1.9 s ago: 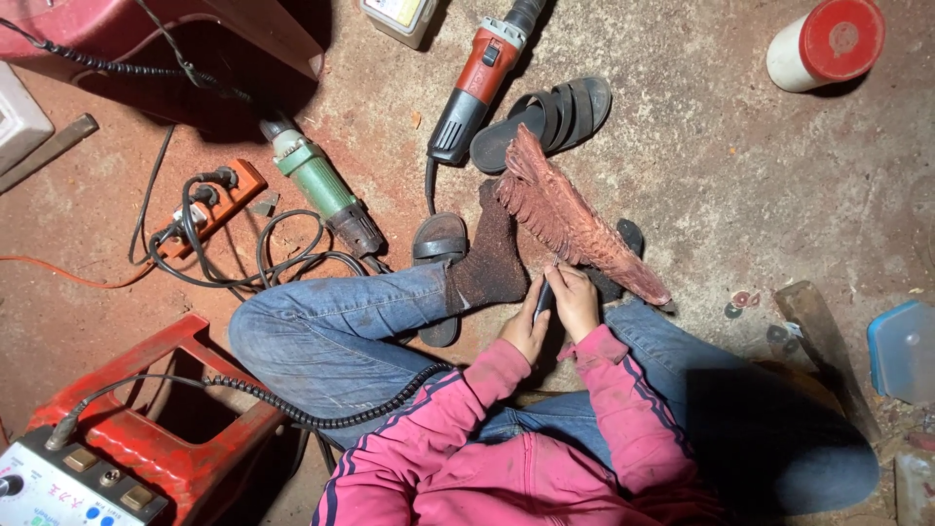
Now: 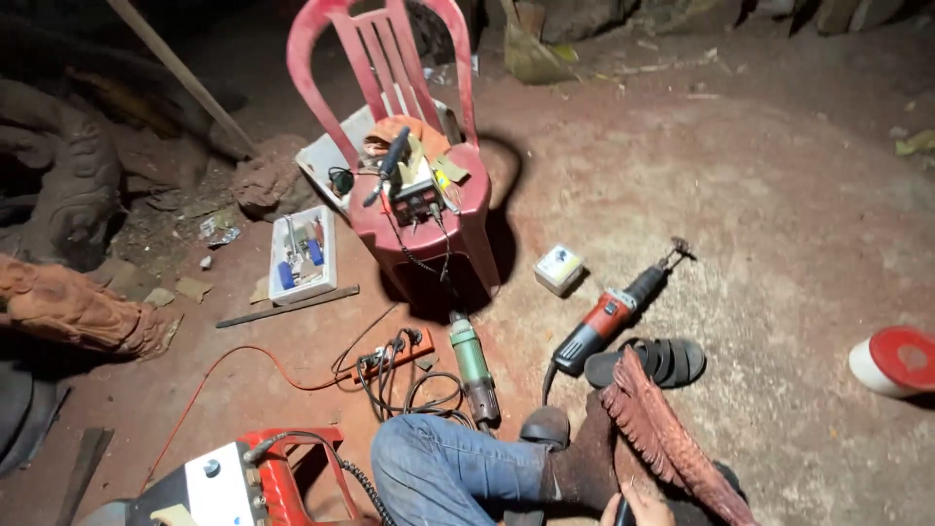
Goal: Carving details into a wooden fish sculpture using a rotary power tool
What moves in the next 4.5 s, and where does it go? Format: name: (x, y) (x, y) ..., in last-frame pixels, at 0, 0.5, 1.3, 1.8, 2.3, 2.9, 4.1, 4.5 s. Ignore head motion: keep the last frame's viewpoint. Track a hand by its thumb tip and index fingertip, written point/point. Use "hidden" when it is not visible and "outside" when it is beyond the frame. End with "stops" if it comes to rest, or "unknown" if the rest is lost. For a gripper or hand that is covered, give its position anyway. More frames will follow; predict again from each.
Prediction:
black rotary carving handpiece: (622, 513) (626, 512) (634, 512) (655, 513) (649, 491) (647, 488) stops

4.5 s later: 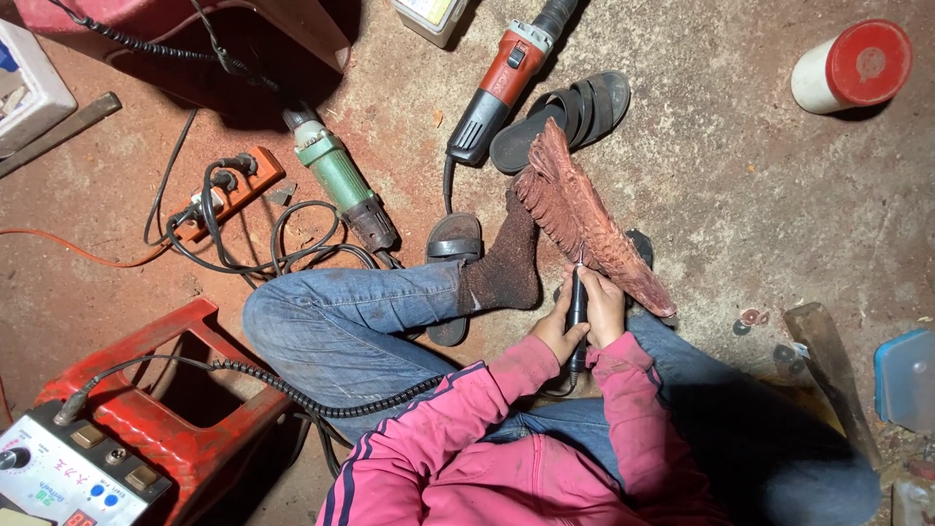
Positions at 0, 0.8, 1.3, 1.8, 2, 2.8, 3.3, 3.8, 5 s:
black rotary carving handpiece: (577, 305) (576, 308) (577, 303) (577, 299) (578, 297) (575, 307) (571, 312) (555, 305) (554, 304)
left hand: (591, 328)/(572, 276) (591, 329)/(573, 278) (591, 327)/(572, 276) (590, 322)/(575, 270) (591, 320)/(575, 268) (587, 329)/(570, 279) (584, 334)/(567, 284) (565, 317)/(558, 281) (563, 319)/(556, 282)
right hand: (581, 271)/(569, 267) (577, 276)/(566, 271) (579, 271)/(567, 269) (583, 266)/(576, 276) (585, 263)/(578, 278) (575, 272)/(563, 266) (571, 276)/(561, 279) (562, 275)/(556, 286) (561, 274)/(558, 283)

